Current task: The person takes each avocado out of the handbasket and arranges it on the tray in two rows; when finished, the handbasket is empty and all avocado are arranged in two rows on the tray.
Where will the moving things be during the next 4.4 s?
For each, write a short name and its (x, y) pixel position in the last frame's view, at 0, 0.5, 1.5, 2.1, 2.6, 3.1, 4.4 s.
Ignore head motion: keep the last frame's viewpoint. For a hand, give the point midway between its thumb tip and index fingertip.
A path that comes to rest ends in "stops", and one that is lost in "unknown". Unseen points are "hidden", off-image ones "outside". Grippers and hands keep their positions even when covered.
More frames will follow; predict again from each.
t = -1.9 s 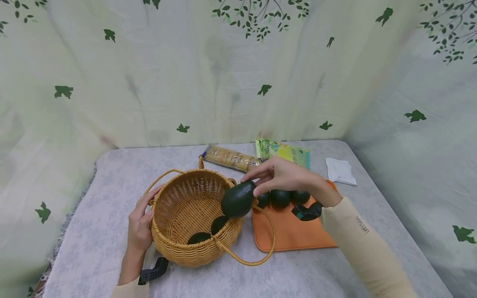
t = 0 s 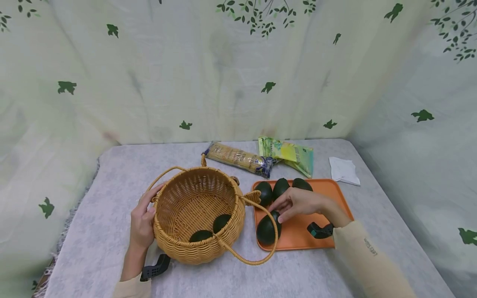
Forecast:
right hand: (266, 216) (263, 210) (265, 214) (262, 190) (236, 181) (207, 184) (185, 215)

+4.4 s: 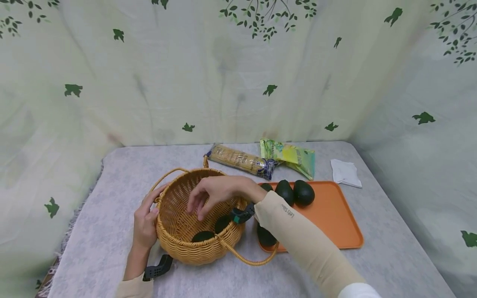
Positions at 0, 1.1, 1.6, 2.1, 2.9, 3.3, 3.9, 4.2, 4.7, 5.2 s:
right hand: (187, 216) (194, 228) (194, 228) (196, 227) (194, 225) (198, 225) (200, 227) stops

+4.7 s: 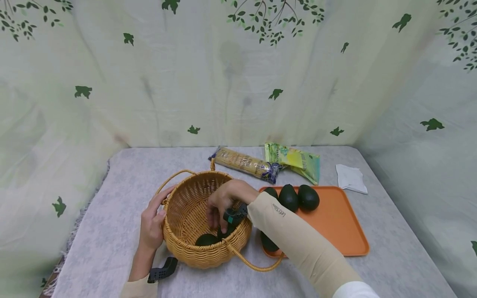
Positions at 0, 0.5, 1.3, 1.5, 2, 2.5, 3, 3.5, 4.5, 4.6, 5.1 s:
dark green avocado: (225, 232) (223, 233) (222, 231) (217, 226) (212, 219) (210, 219) (205, 217) (203, 214) (212, 208) (213, 207) (223, 206)
right hand: (210, 230) (206, 230) (211, 230) (203, 223) (196, 218) (195, 217) (191, 215) (188, 211) (199, 204) (201, 204) (211, 202)

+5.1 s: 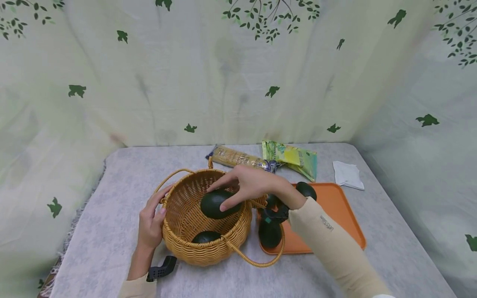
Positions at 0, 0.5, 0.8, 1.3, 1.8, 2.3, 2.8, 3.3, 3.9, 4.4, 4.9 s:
dark green avocado: (220, 204) (232, 202) (240, 201) (253, 201) (268, 200) (283, 205) (291, 212) (291, 220) (291, 224) stops
right hand: (208, 200) (221, 199) (229, 197) (243, 196) (260, 196) (278, 198) (286, 205) (286, 212) (285, 218) (287, 213) (271, 198)

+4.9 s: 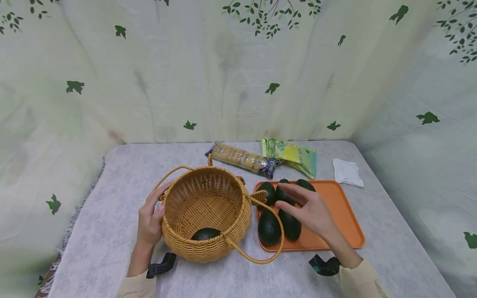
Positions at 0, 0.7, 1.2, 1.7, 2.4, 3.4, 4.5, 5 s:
right hand: (271, 195) (234, 186) (205, 189) (186, 196) (181, 213) (183, 224) (184, 215) (188, 209)

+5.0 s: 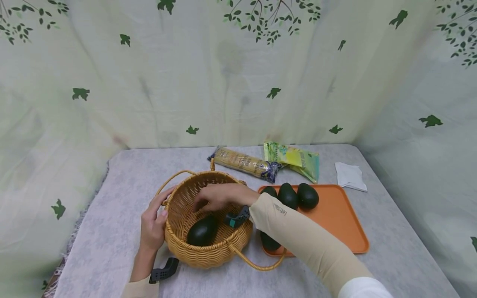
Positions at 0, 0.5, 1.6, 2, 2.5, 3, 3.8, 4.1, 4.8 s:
dark green avocado: (203, 232) (205, 232) (202, 230) (203, 230) (197, 224) (202, 218) (221, 207) (233, 203) (271, 205)
right hand: (190, 213) (192, 222) (191, 224) (191, 224) (188, 216) (193, 210) (216, 197) (229, 194) (268, 196)

